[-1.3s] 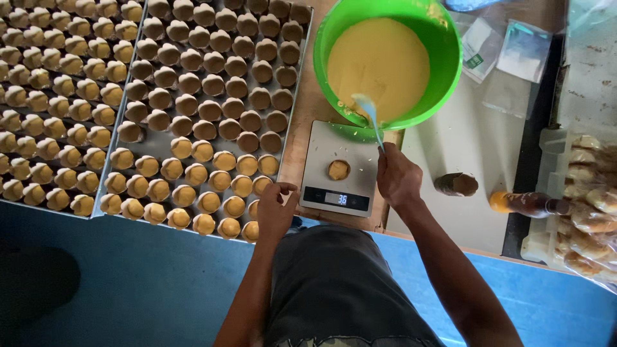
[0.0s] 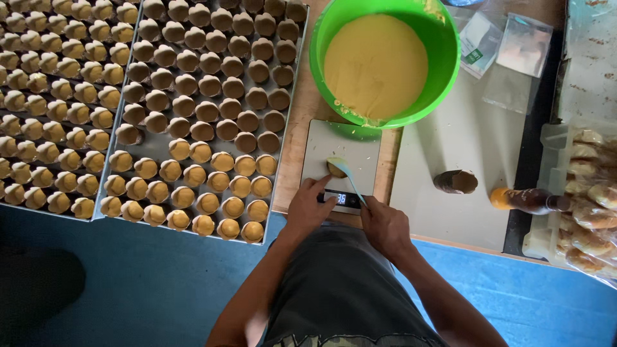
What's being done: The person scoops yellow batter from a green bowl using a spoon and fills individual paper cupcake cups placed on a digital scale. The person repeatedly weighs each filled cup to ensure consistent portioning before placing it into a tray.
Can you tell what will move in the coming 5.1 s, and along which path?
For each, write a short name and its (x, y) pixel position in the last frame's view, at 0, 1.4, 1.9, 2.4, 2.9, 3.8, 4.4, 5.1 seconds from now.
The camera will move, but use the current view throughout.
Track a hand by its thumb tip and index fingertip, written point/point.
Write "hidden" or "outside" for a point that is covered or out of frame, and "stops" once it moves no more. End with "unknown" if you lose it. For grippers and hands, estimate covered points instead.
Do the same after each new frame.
light blue plastic spoon: (348, 177) (412, 84) (402, 90) (385, 115) (385, 117) (357, 175) (361, 177) (361, 181)
left hand: (335, 197)/(331, 175) (302, 131)/(295, 104) (320, 125)/(311, 87) (316, 155)/(303, 132) (309, 165)/(300, 141) (331, 186)/(328, 156) (331, 196)/(345, 166) (344, 196)/(336, 164)
right hand: (363, 206)/(364, 207) (420, 126)/(410, 124) (409, 134)/(401, 129) (391, 149)/(384, 148) (392, 151)/(382, 150) (369, 204)/(363, 200) (374, 204)/(365, 201) (373, 209)/(366, 206)

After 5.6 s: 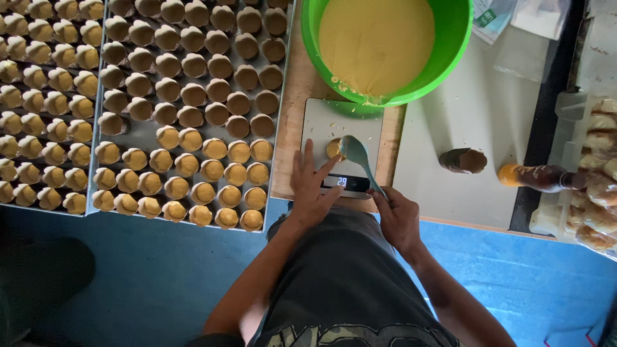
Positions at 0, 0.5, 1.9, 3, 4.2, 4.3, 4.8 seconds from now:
light blue plastic spoon: (364, 164) (365, 165) (377, 159) (384, 158) (323, 138) (320, 135) (317, 131)
brown paper cupcake cup: (335, 149) (335, 149) (335, 149) (335, 149) (142, 132) stops
left hand: (342, 186)/(339, 155) (327, 187)/(337, 155) (314, 182)/(299, 143) (332, 174)/(317, 128) (138, 134)/(85, 109) (141, 140)/(89, 109) (96, 124)/(75, 100)
right hand: (375, 191)/(367, 190) (380, 200)/(384, 195) (392, 192)/(385, 186) (399, 192)/(390, 185) (343, 172)/(339, 166) (339, 171)/(334, 166) (337, 165)/(334, 160)

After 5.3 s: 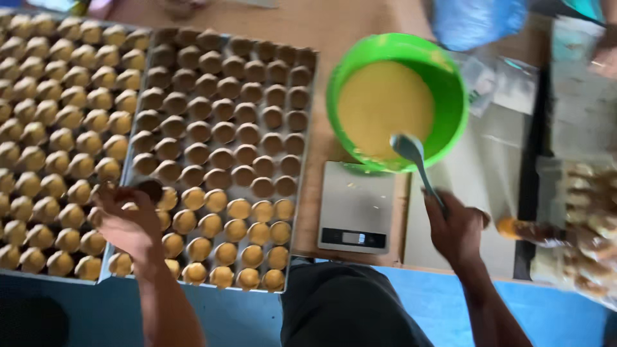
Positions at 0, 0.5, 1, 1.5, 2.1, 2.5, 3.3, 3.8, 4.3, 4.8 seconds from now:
light blue plastic spoon: (418, 162) (380, 106) (395, 148) (411, 157) (426, 215) (409, 231) (407, 235) (410, 236) (413, 238) (415, 239)
brown paper cupcake cup: (148, 191) (366, 212) stops
left hand: (132, 191)/(118, 180) (368, 209)/(371, 186) (344, 224)/(334, 200) (352, 225)/(339, 200) (347, 225)/(338, 199) (350, 229)/(343, 204) stops
right hand: (427, 198)/(427, 199) (399, 129)/(394, 124) (416, 158)/(416, 166) (433, 174)/(426, 166) (449, 244)/(445, 232) (429, 262)/(423, 250) (430, 266)/(424, 256) (430, 266)/(425, 255) (433, 269)/(429, 258) (437, 270)/(430, 260)

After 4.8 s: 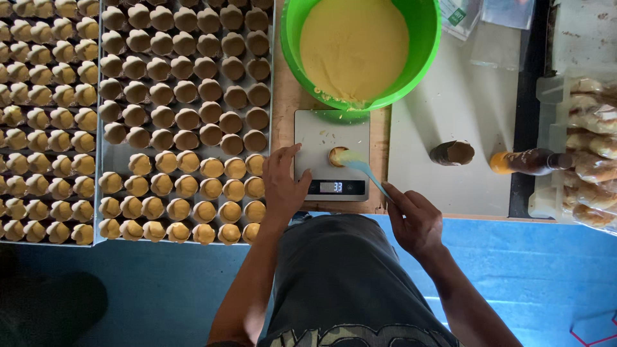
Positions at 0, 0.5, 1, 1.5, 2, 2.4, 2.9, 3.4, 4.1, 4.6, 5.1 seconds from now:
light blue plastic spoon: (366, 170) (382, 137) (358, 74) (355, 91) (368, 95) (366, 98) (370, 100) (369, 70) (349, 66) (358, 89) (368, 92)
brown paper cupcake cup: (338, 156) (338, 156) (338, 156) (337, 159) (105, 156) (110, 157) stops
brown paper cupcake cup: (255, 141) (255, 141) (255, 141) (255, 141) (255, 141) (255, 141) (255, 141) (250, 139) (341, 151) stops
left hand: (307, 170)/(299, 146) (310, 171)/(301, 144) (337, 180)/(320, 128) (336, 173)/(325, 131) (109, 152)/(68, 139) (120, 164)/(77, 143) (195, 135)/(192, 135) (245, 132)/(235, 132) (336, 146)/(326, 141) (312, 155)/(303, 140) (298, 156)/(287, 141)
right hand: (390, 198)/(383, 189) (408, 172)/(400, 159) (367, 119)/(369, 117) (368, 136)/(370, 135) (375, 132)/(379, 136) (373, 136)/(372, 141) (374, 139)/(371, 140) (379, 111)/(381, 109) (369, 85)/(367, 80) (379, 102)/(379, 106) (396, 112)/(389, 106)

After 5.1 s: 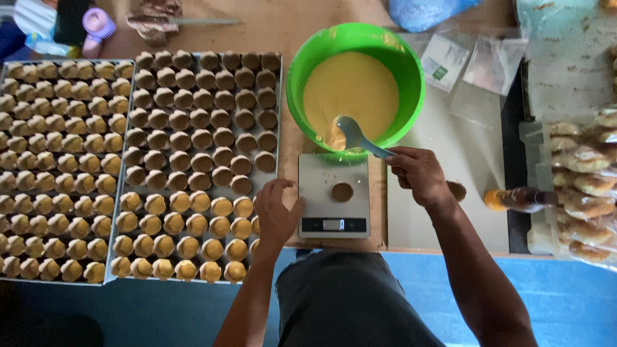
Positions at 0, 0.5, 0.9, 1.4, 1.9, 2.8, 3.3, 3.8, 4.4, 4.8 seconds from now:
light blue plastic spoon: (362, 142) (370, 178) (339, 117) (354, 140) (372, 164) (361, 195) (365, 196) (374, 196) (381, 188) (386, 147)
left hand: (302, 198)/(291, 185) (298, 201)/(289, 189) (293, 208)/(284, 196) (289, 209)/(279, 198) (297, 201)/(289, 189) (303, 201)/(292, 190) stops
right hand: (388, 159)/(382, 154) (394, 197)/(389, 193) (356, 128)/(355, 129) (374, 148)/(373, 147) (391, 188)/(393, 182) (380, 219)/(377, 212) (382, 215)/(379, 208) (391, 216)/(388, 211) (400, 212)/(392, 202) (399, 179)/(398, 172)

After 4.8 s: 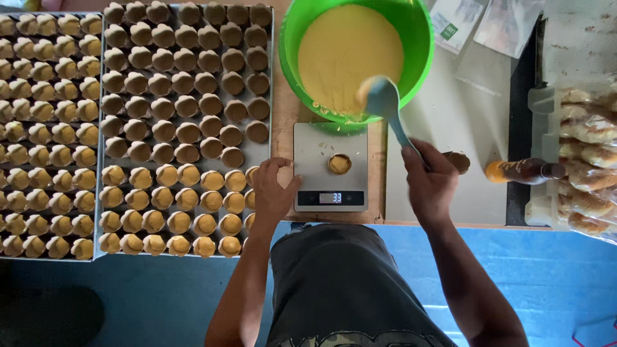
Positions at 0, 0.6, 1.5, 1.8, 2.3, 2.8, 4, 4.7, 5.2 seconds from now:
light blue plastic spoon: (392, 114) (351, 108) (358, 170) (352, 170) (353, 174) (370, 131) (361, 113) (351, 116) (362, 109)
brown paper cupcake cup: (339, 164) (339, 164) (339, 164) (339, 164) (339, 164) (339, 164) (341, 166) (250, 155) (254, 154)
left hand: (300, 178)/(288, 166) (291, 181)/(282, 168) (318, 186)/(300, 155) (333, 192)/(310, 153) (334, 193)/(311, 152) (312, 189)/(289, 152) (340, 174)/(337, 139) (261, 162)/(232, 128) (223, 161)/(207, 152)
right hand: (406, 150)/(404, 142) (363, 144)/(366, 148) (373, 202)/(376, 200) (368, 202)/(370, 204) (365, 200)/(359, 206) (380, 173)/(375, 172) (370, 150)/(372, 152) (361, 155)/(358, 157) (371, 148)/(368, 149)

